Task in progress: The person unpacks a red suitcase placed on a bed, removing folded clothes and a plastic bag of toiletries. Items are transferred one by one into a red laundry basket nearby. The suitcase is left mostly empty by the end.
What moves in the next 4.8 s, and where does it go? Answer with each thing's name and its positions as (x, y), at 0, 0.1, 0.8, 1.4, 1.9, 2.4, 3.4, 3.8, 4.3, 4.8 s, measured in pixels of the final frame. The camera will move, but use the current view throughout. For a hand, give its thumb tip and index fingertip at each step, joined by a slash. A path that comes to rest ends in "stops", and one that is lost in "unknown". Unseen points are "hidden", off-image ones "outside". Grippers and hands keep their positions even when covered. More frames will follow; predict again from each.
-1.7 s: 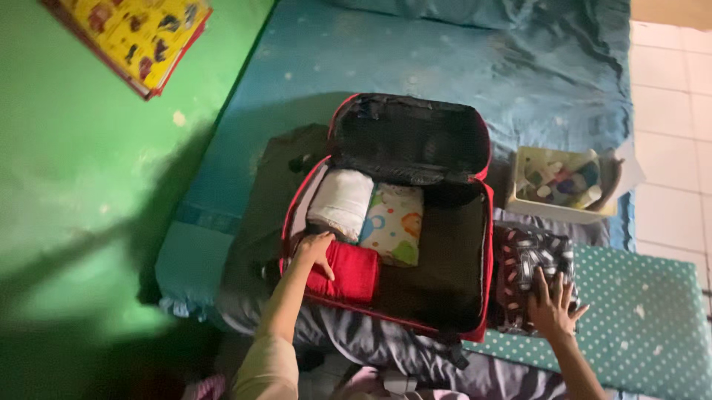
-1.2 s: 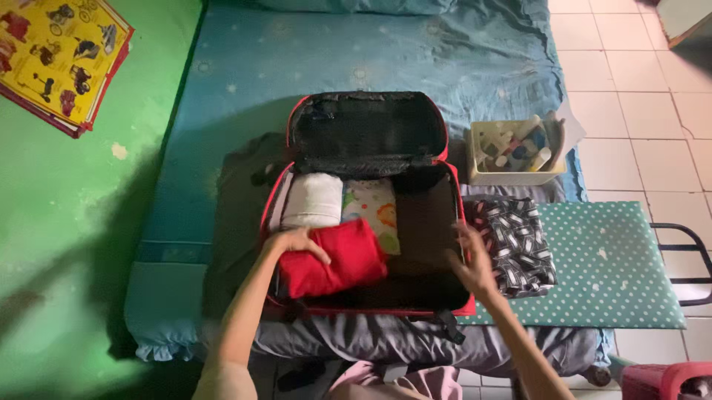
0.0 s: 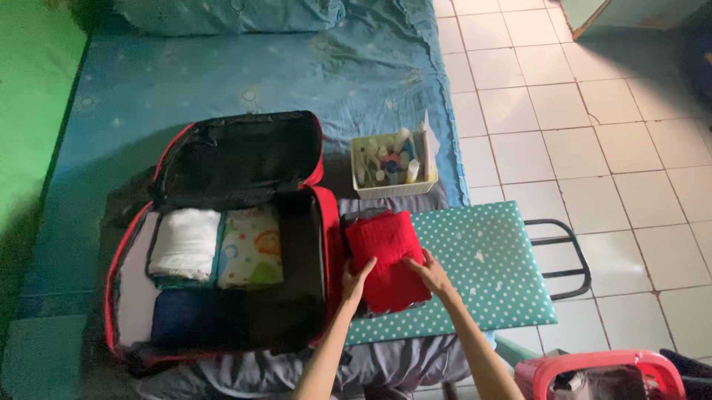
black-and-white patterned garment: (365, 218) (364, 216) (420, 319) (519, 350) (630, 384) hidden hidden hidden hidden hidden
folded red garment: (386, 261) (388, 260) (397, 274) (414, 325) outside outside outside hidden hidden hidden
folded white garment: (185, 244) (185, 244) (185, 244) (185, 244) (185, 244) (185, 244) (185, 244) (185, 244) (185, 244) (202, 229)
left hand: (375, 261)/(362, 253) (376, 261)/(354, 255) (378, 264)/(375, 263) (400, 303)/(389, 283) outside/(619, 376) outside (550, 380)/(554, 370) (341, 265)/(335, 248) (158, 259)/(148, 255) (195, 237)/(175, 250)
right hand: (407, 261)/(416, 247) (406, 264)/(419, 246) (418, 263)/(404, 266) (441, 325)/(424, 317) outside outside outside (651, 350)/(686, 350) (344, 181)/(359, 161) (205, 230)/(230, 207)

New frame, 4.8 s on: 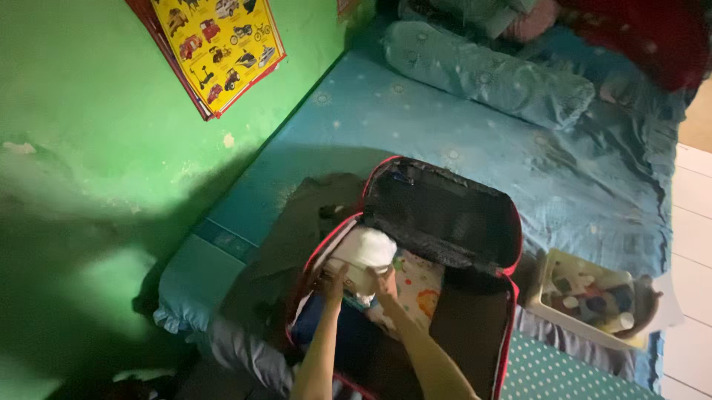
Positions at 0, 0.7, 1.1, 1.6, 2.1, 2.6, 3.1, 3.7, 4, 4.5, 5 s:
folded white garment: (362, 259) (363, 257) (376, 273) (472, 307) (566, 383) (528, 388) stops
folded navy garment: (343, 331) (343, 331) (343, 331) (343, 331) (343, 331) (343, 331) (343, 331) (339, 314) (336, 320) (341, 320) (400, 302)
left hand: (349, 262)/(324, 263) (346, 260)/(343, 256) (322, 271)/(321, 275) (418, 275)/(409, 264) (568, 386)/(544, 339) (537, 385)/(510, 354) (370, 278)/(352, 269) (337, 316)/(307, 284) (341, 314)/(314, 275) (342, 291)/(324, 285) (367, 291)/(381, 290)
right hand: (367, 262)/(390, 251) (369, 255)/(366, 264) (389, 267)/(379, 274) (496, 327)/(486, 322) (571, 399)/(565, 389) (536, 399)/(526, 398) (486, 275)/(486, 263) (343, 328)/(346, 314) (351, 337)/(342, 330) (365, 319)/(358, 320) (438, 300)/(422, 274)

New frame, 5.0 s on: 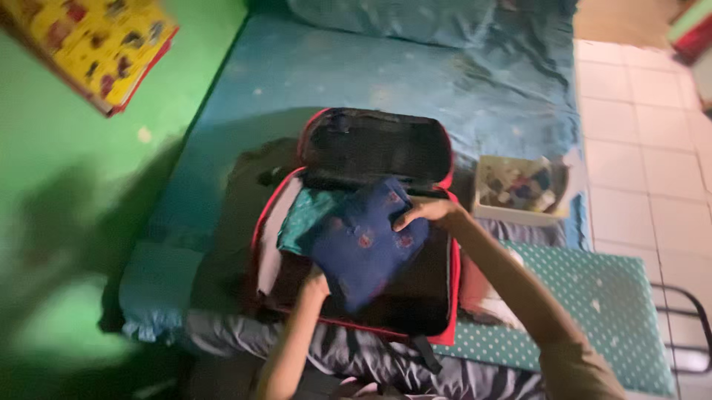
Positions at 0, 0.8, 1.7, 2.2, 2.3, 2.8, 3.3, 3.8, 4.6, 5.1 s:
folded navy garment: (365, 242) (695, 378) outside outside stops
teal polka-dot garment: (307, 218) (307, 218) (307, 218) (307, 218) (307, 218) (307, 218) (342, 229) (337, 225) (330, 206) (370, 190)
left hand: (335, 242)/(349, 239) (639, 354)/(635, 350) outside (684, 365)/(671, 328) (599, 324)/(580, 288) (318, 223)/(298, 215) (329, 227)/(300, 246) (332, 235)/(327, 221) (319, 223)/(316, 216) (293, 204)/(339, 193)
right hand: (399, 230)/(381, 212) (702, 390)/(675, 358) outside outside outside (464, 194)/(487, 173) (371, 200)/(385, 175) (376, 191)/(391, 168) (349, 198)/(336, 200) (399, 188)/(377, 189)

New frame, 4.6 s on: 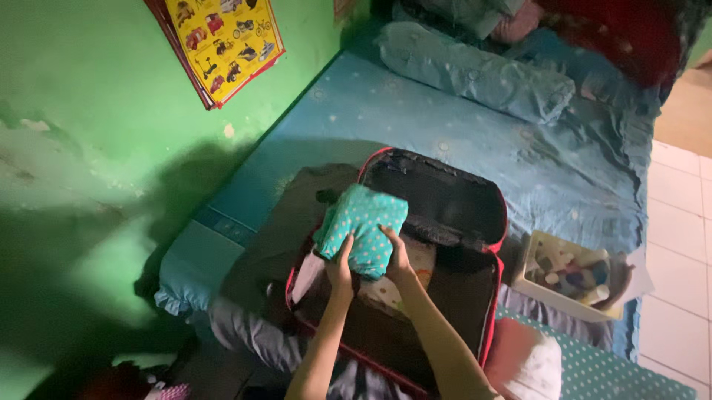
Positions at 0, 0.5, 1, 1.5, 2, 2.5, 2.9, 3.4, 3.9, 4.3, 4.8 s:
folded white garment: (525, 360) (525, 360) (525, 360) (533, 358) (545, 350) (645, 313) (628, 373) outside outside outside hidden
teal polka-dot garment: (363, 230) (408, 223) (470, 261) (478, 269) (478, 269) (547, 289) (588, 314) (594, 323) outside outside outside
beige and brown checked garment: hidden hidden hidden (519, 308) (517, 314) (589, 340) hidden hidden hidden hidden hidden
left hand: (349, 243)/(347, 236) (334, 219)/(378, 219) (444, 261)/(459, 257) (463, 272)/(480, 264) (460, 270)/(476, 261) (524, 282)/(555, 279) (548, 296)/(566, 301) (563, 293)/(575, 303) outside outside outside
right hand: (385, 226)/(370, 226) (439, 228)/(414, 225) (521, 268)/(503, 253) (537, 362)/(531, 374) (543, 349)/(528, 350) (645, 336)/(627, 323) (590, 357)/(579, 343) outside/(663, 389) outside outside outside

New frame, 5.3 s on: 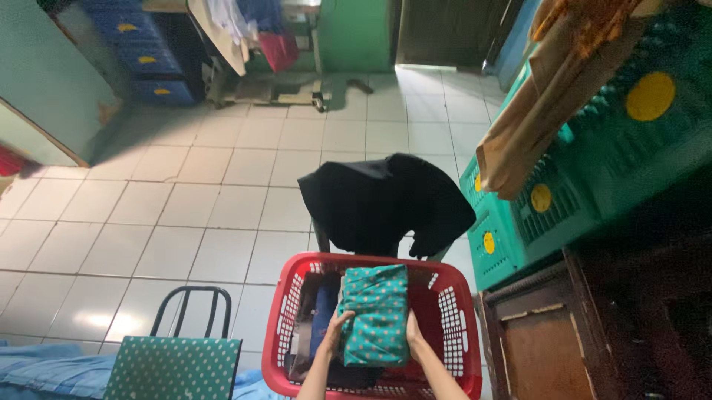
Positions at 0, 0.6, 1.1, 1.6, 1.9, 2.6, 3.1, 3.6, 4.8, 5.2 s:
teal polka-dot garment: (374, 314) (375, 323) (337, 329) (290, 329) (288, 313) (296, 332) stops
beige and brown checked garment: hidden hidden (379, 317) (360, 332) (363, 329) (425, 334) (430, 338) (427, 328) stops
left hand: (354, 308)/(356, 295) (361, 323)/(338, 308) (318, 328)/(321, 321) (274, 320)/(286, 317) (277, 311)/(287, 310) (320, 351)/(318, 320) (368, 348)/(358, 315) (290, 341)/(264, 321) outside outside
right hand: (407, 297)/(381, 301) (386, 320)/(397, 324) (344, 323)/(353, 320) (364, 329)/(391, 321) (368, 331)/(381, 326) (430, 333)/(437, 329) (398, 341)/(415, 317) (356, 295)/(366, 266) outside outside

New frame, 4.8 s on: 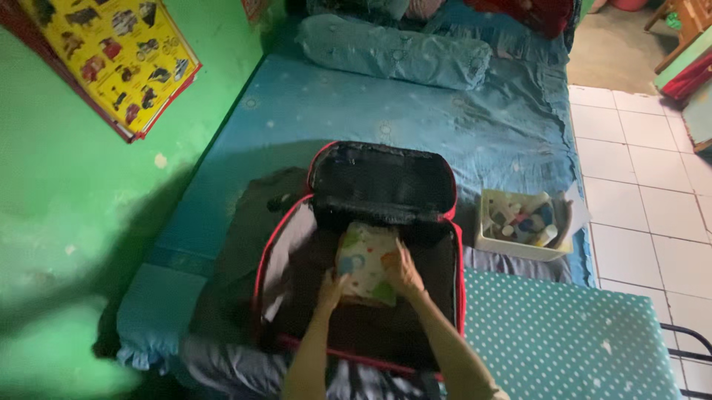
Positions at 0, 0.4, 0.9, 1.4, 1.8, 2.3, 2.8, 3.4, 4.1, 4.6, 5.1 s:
colorful animal-print cloth: (368, 264) (372, 259) (372, 260) (379, 253) (442, 353) outside outside outside outside outside hidden
left hand: (350, 269)/(336, 262) (367, 267)/(352, 264) (352, 255)/(363, 264) (362, 262)/(353, 254) (400, 337)/(388, 307) outside outside outside outside outside outside
right hand: (385, 263)/(393, 241) (381, 272)/(376, 257) (393, 265)/(378, 261) (397, 265)/(403, 260) (489, 391)/(488, 377) outside outside outside outside outside outside

